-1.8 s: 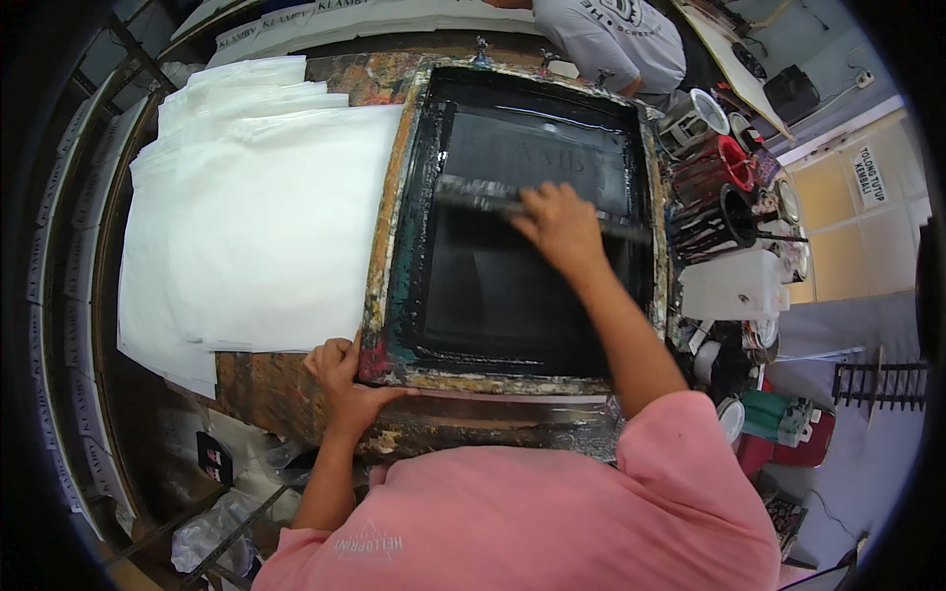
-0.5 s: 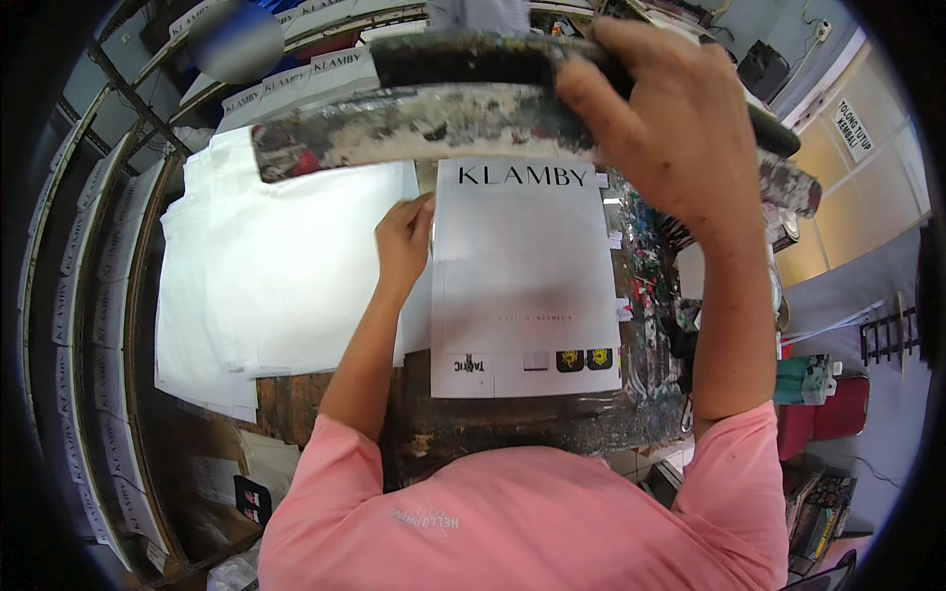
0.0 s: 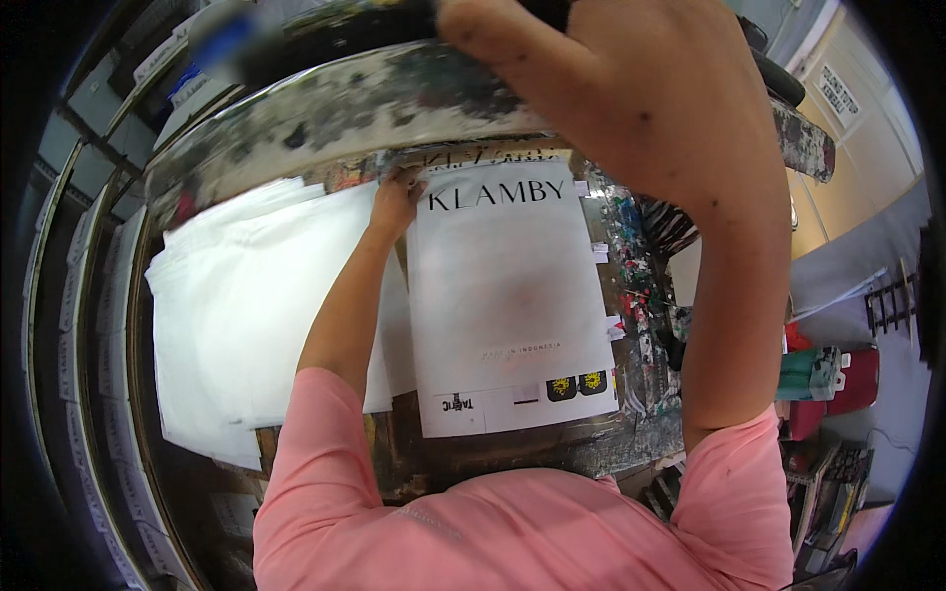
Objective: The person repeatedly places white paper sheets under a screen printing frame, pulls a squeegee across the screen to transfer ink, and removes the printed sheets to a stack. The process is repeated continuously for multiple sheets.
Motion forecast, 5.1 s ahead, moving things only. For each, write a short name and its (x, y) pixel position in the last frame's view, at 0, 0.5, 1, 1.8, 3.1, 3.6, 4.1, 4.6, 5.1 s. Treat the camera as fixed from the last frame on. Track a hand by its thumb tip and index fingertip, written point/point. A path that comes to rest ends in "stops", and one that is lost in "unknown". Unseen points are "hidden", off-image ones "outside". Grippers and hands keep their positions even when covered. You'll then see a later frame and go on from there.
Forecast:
wooden screen printing frame: (473, 96) (490, 137) (491, 150) (534, 180) (511, 266) (505, 265) (513, 251) (517, 197) (487, 162)
long black squeegee: (525, 15) (549, 63) (542, 90) hidden (531, 385) (503, 191) (542, 356) (548, 158) (528, 36)
white paper sheet: (507, 273) (456, 277) (276, 319) (378, 393) hidden hidden hidden hidden hidden
white paper sheet: (281, 303) (281, 303) (369, 296) (513, 285) hidden hidden hidden (493, 356) (506, 291)
left hand: (421, 186)/(419, 181) (337, 232)/(337, 238) (206, 375)/(203, 384) (587, 413)/(572, 335) (432, 430)/(382, 385) (432, 447)/(382, 403) (430, 426)/(372, 382) (322, 275)/(283, 255) (412, 173)/(404, 173)
right hand: (487, 25)/(554, 26) (468, 61)/(540, 39) (487, 100)/(569, 97) (461, 50)/(598, 116) (518, 413)/(514, 378) (486, 209)/(488, 187) (515, 372)/(525, 345) (493, 186)/(557, 145) (471, 31)/(568, 45)

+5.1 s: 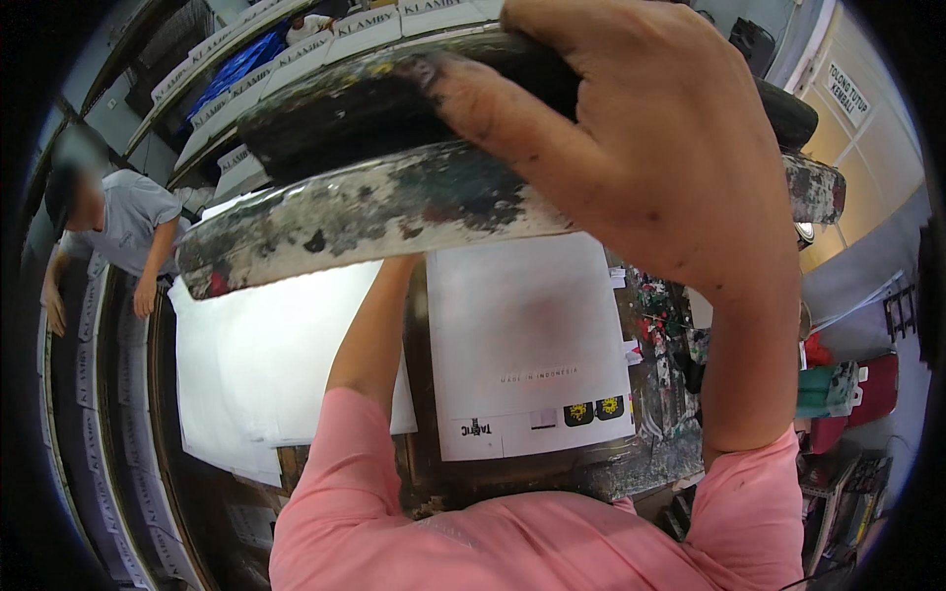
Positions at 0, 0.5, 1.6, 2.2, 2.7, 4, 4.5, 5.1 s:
wooden screen printing frame: (503, 192) (508, 200) (508, 166) (500, 165) (487, 163) (523, 282) (521, 292) (521, 292)
long black squeegee: (525, 86) (540, 147) (565, 158) (590, 158) hidden (540, 352) (518, 180) (539, 306)
white paper sheet: (525, 318) (420, 343) (274, 342) (274, 342) (274, 342) hidden hidden hidden
white paper sheet: (296, 347) (296, 347) (313, 344) (310, 333) (517, 301) hidden hidden hidden
left hand: (430, 199)/(422, 200) (274, 341)/(278, 347) (374, 370)/(376, 348) (375, 348)/(374, 333) (583, 422)/(586, 347) (460, 450)/(394, 404) (466, 463)/(399, 413) (447, 455)/(406, 427)
right hand: (464, 89)/(568, 88) (492, 166)/(547, 90) (489, 164)/(577, 134) (472, 135)/(568, 118) (496, 163)/(584, 161) (549, 358)/(534, 332) (512, 190)/(506, 174) (527, 329)/(526, 302)

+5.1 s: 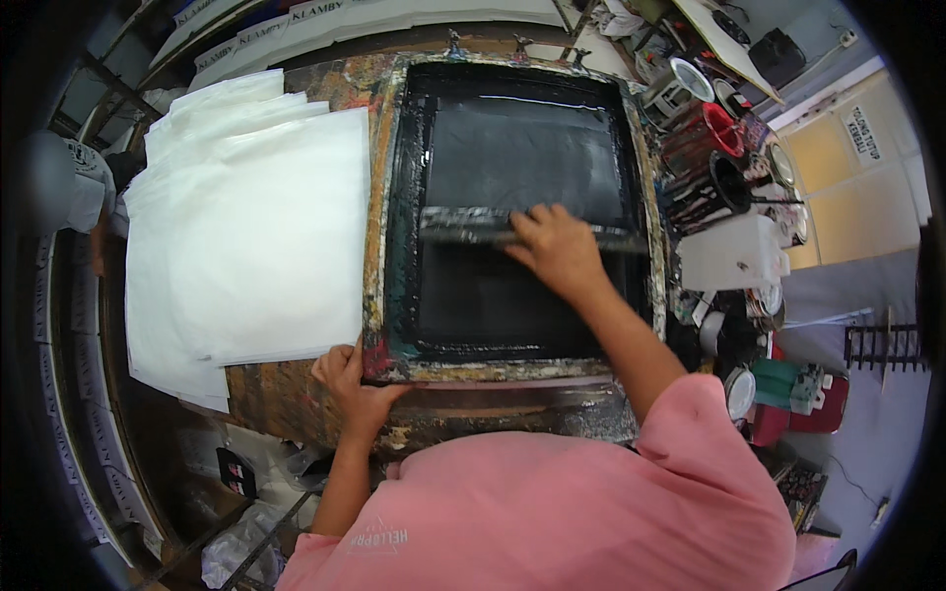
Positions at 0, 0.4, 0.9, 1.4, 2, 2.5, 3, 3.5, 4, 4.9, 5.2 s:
wooden screen printing frame: (514, 222) (522, 221) (533, 207) (533, 65) (532, 52) (533, 93) (542, 93) (544, 52) (545, 72) (533, 203) (527, 220)
long black squeegee: (532, 230) (541, 324) (583, 317) (684, 8) outside (658, 72) (673, 80) hidden hidden (574, 297) (538, 344)
white paper sheet: hidden hidden hidden (511, 219) (439, 223) (238, 266) (229, 267) (229, 267) (229, 267) hidden hidden
white paper sheet: (273, 236) (273, 236) (273, 236) (273, 236) (273, 236) (276, 248) (279, 259) (371, 259) (533, 230) hidden hidden
left hand: (412, 382)/(369, 346) (421, 372)/(373, 331) (396, 338)/(322, 278) (412, 125)/(407, 116) (293, 179)/(294, 187) (234, 310)/(204, 296) (339, 278)/(341, 257) (461, 315)/(437, 258) (598, 373)/(596, 285) (394, 345)/(331, 258) (418, 374)/(371, 339)
right hand: (515, 252)/(519, 223) (516, 344)/(524, 312) (536, 333)/(570, 294) outside/(706, 39) outside/(722, 34) (635, 58)/(668, 26) (612, 57)/(662, 18) outside/(707, 78) (705, 12)/(738, 112) (537, 319)/(569, 248) (511, 372)/(518, 337)

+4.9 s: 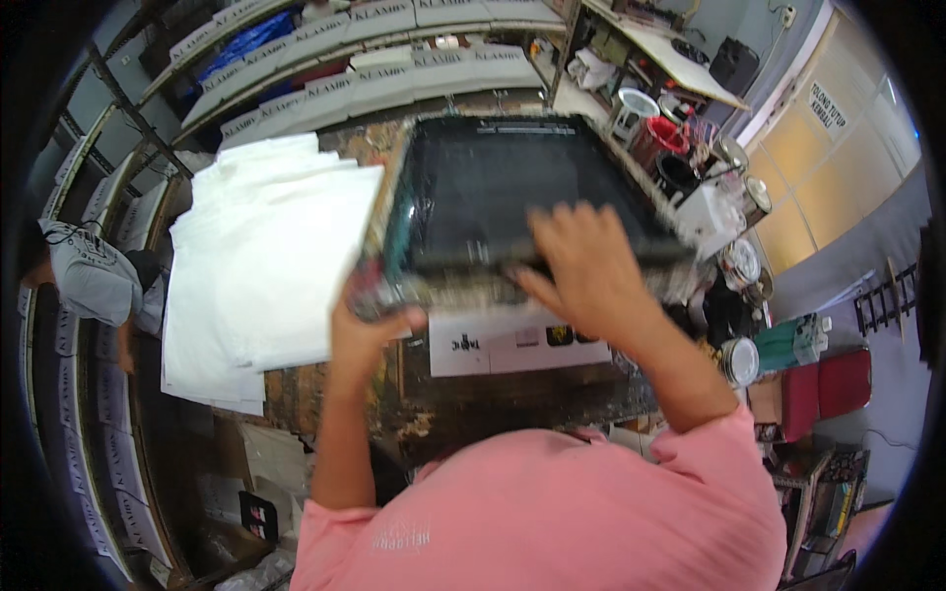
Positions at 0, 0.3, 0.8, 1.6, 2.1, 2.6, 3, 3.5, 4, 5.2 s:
wooden screen printing frame: (514, 207) (519, 235) (512, 238) (525, 217) (499, 110) (504, 70) (489, 107) (490, 106) (496, 113) (510, 206)
long black squeegee: (547, 254) (539, 329) (518, 201) (555, 283) (531, 49) (542, 26) (552, 62) (557, 66) hidden (540, 243)
white paper sheet: hidden hidden hidden hidden (506, 229) (504, 223) (356, 283) (273, 304) (273, 304) hidden
white paper sheet: (293, 266) (293, 266) (293, 266) (293, 266) (293, 266) (293, 266) (293, 266) (325, 277) (415, 267) hidden
left hand: (418, 315)/(369, 259) (439, 374)/(398, 343) (441, 388)/(393, 344) (421, 324)/(362, 284) (433, 171)/(425, 166) (398, 157)/(396, 165) (241, 336)/(246, 340) (402, 314)/(388, 285) (506, 356)/(473, 295) (411, 313)/(357, 257)
right hand: (523, 275)/(537, 220) (519, 355)/(521, 326) (497, 215)/(501, 195) (525, 300)/(539, 268) (514, 48)/(538, 40) (522, 18)/(568, 34) (521, 50)/(568, 62) (527, 68)/(563, 72) (525, 54)/(571, 85) (549, 249)/(538, 220)

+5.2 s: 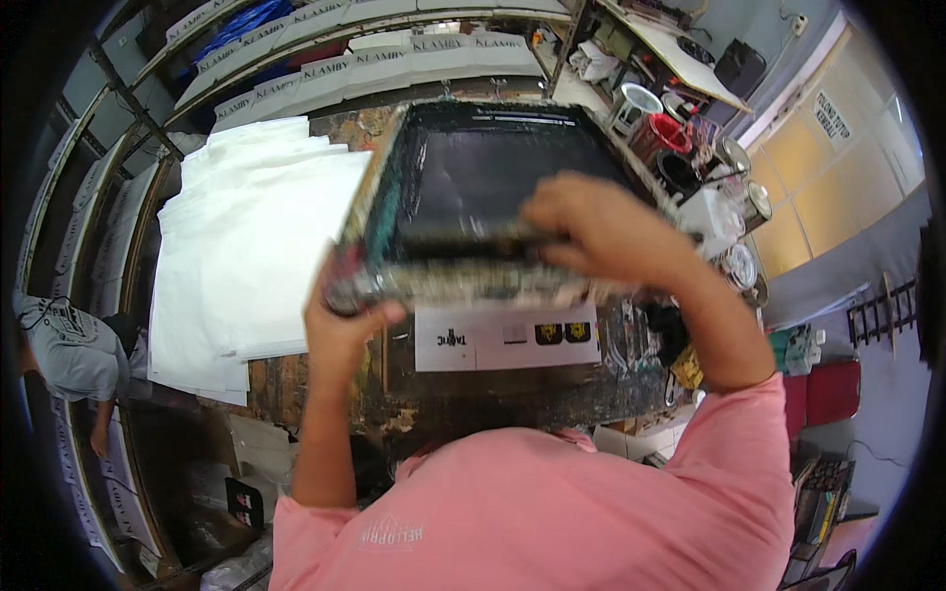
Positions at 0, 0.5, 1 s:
wooden screen printing frame: (503, 199) (505, 227) (505, 227)
long black squeegee: (532, 241) (509, 135) (511, 176)
left hand: (396, 309)/(342, 248) (429, 378)/(376, 329) (418, 385)/(375, 342)
right hand: (542, 248)/(532, 216) (497, 145)/(487, 129) (484, 189)/(496, 174)

